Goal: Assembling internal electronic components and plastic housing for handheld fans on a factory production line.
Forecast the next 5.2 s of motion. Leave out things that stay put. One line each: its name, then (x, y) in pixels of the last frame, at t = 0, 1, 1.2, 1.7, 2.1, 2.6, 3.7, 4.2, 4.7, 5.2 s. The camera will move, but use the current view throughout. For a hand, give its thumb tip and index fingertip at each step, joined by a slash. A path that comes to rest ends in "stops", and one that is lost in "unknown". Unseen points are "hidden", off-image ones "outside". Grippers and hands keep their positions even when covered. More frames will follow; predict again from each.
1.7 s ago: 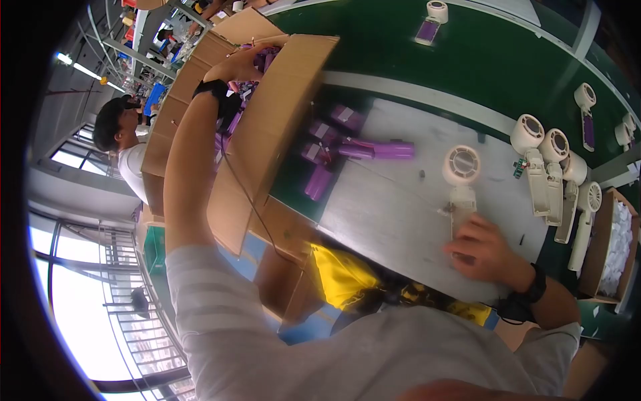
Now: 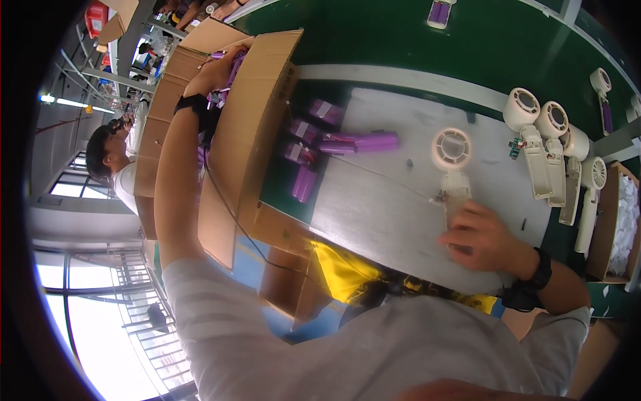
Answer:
bunch of purple battery packs: hidden (229, 68) (225, 66) (182, 73) (237, 57) (328, 142) (321, 161) stops
purple battery pack with wire: hidden hidden hidden hidden hidden hidden (353, 186) (470, 214) (487, 200) (474, 219)
small green circuit board: hidden hidden hidden hidden hidden hidden hidden hidden (420, 189) (430, 208)
left hand: (235, 72)/(239, 55) (236, 74)/(229, 60) (228, 76)/(217, 61) (194, 71)/(189, 66) (252, 40)/(259, 28) (333, 147)/(330, 114) (348, 208)/(373, 192) (465, 223)/(482, 182) (432, 204)/(426, 177) (442, 220)/(436, 196)
right hand: (455, 245)/(444, 244) (448, 242)/(437, 240) (448, 240)/(437, 238) (447, 239)/(437, 237) (448, 234)/(437, 232) (438, 235)/(426, 231) (438, 239)/(431, 234) (463, 217)/(464, 185) (494, 178)/(485, 175) (457, 211)/(461, 206)

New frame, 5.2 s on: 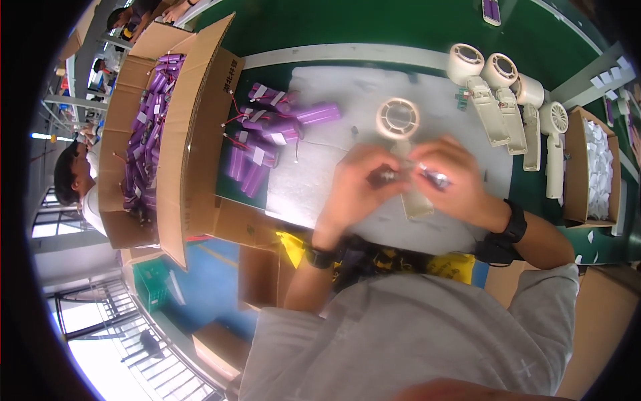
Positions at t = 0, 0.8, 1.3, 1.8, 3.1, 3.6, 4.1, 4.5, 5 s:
purple battery pack with wire: (436, 178) (435, 183) (430, 187) (425, 190) hidden hidden (429, 195) hidden hidden
left hand: (403, 186)/(393, 163) (398, 185)/(398, 169) (392, 188)/(402, 174) (396, 191)/(409, 173) (393, 180)/(393, 160) (395, 188)/(398, 165) (396, 181)/(399, 169) stops
right hand: (416, 173)/(419, 167) (415, 184)/(414, 174) (414, 187)/(409, 169) (415, 189)/(405, 169) (405, 183)/(410, 179) (411, 188)/(415, 185) (410, 189)/(409, 183) (415, 182)/(414, 175) (416, 177)/(420, 177)

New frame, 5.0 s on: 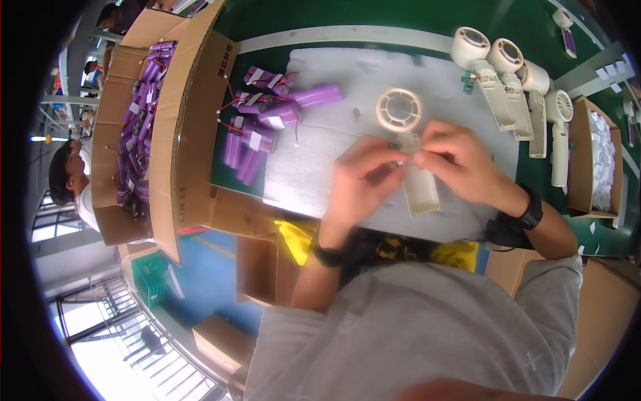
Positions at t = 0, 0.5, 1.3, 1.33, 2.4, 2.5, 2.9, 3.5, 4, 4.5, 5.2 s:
left hand: (401, 169)/(404, 157) (403, 171)/(404, 160) (400, 168)/(403, 157) (400, 168)/(403, 157) (391, 175)/(392, 149) (392, 174)/(393, 149) (391, 179)/(393, 157) (394, 180)/(395, 160) (395, 179)/(393, 163) (400, 181)/(396, 162) (398, 170)/(397, 145)
right hand: (420, 162)/(424, 162) (418, 168)/(432, 169) (417, 168)/(416, 163) (417, 168)/(416, 162) (416, 170)/(410, 161) (415, 170)/(410, 161) (417, 169)/(411, 162) (420, 171)/(421, 166) (419, 168)/(420, 163) (421, 174)/(423, 167) (413, 162)/(408, 148)

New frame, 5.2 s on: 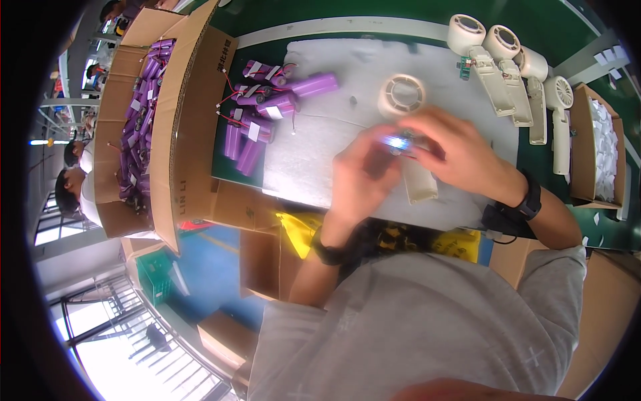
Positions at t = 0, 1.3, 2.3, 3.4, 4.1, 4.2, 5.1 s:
small green circuit board: (398, 143) (411, 152) (417, 142) (418, 147) stops
left hand: (397, 158)/(396, 133) (396, 170)/(400, 153) (410, 159)/(409, 132) (411, 163)/(411, 135) (414, 164)/(415, 129) stops
right hand: (412, 150)/(406, 135) (417, 163)/(407, 143) (422, 147)/(421, 134) (428, 149)/(424, 139) (426, 153)/(429, 142) (427, 153)/(427, 140) (429, 154)/(422, 140)

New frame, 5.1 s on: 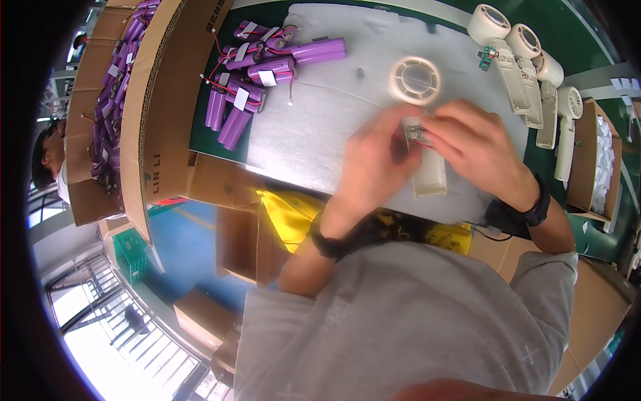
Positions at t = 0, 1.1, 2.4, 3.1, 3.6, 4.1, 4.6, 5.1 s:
cream handheld fan housing: (419, 123) (418, 122) (421, 120) (430, 125) (436, 125) (433, 126) stops
purple battery pack with wire: hidden hidden (457, 148) (464, 147) (467, 149) (471, 145) (466, 146) (476, 175)
left hand: (416, 149)/(415, 111) (403, 136)/(412, 111) (406, 138)/(428, 119) (421, 144)/(437, 119) (431, 142)/(443, 121) (424, 141)/(438, 122) (420, 141)/(435, 120) (429, 138)/(440, 115)
right hand: (432, 140)/(428, 124) (433, 132)/(426, 116) (474, 152)/(477, 139) (484, 158)/(484, 149) (487, 162)/(487, 152) (537, 146)/(536, 136) (480, 166)/(474, 128) (479, 192)/(464, 145)

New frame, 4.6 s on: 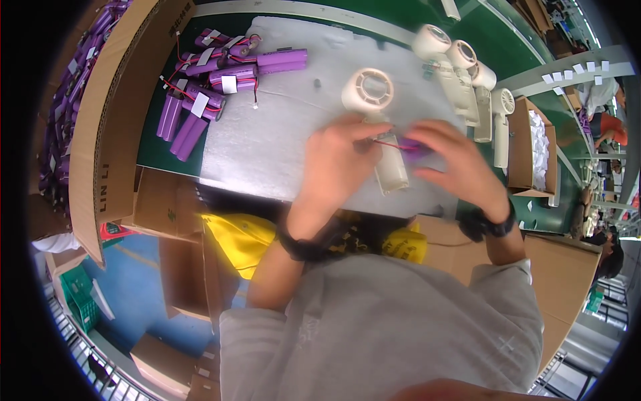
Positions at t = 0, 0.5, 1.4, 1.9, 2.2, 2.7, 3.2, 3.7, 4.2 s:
purple battery pack with wire: (415, 146) (428, 170) (424, 170) (398, 172) (396, 170) (396, 168) (396, 167) (391, 163) (390, 175)
left hand: (370, 147)/(384, 125) (378, 143)/(388, 121) (379, 145)/(390, 122) (380, 144)/(393, 124) (376, 145)/(390, 124) (376, 146)/(393, 126) (378, 149)/(393, 126) (385, 166)/(393, 127) (382, 165)/(390, 125)
right hand: (428, 164)/(421, 130) (433, 185)/(411, 146) (432, 203)/(410, 138) (409, 199)/(392, 149) (408, 197)/(394, 157) (408, 193)/(410, 167) (409, 195)/(417, 169) (394, 184)/(396, 139) (381, 154)/(386, 142)

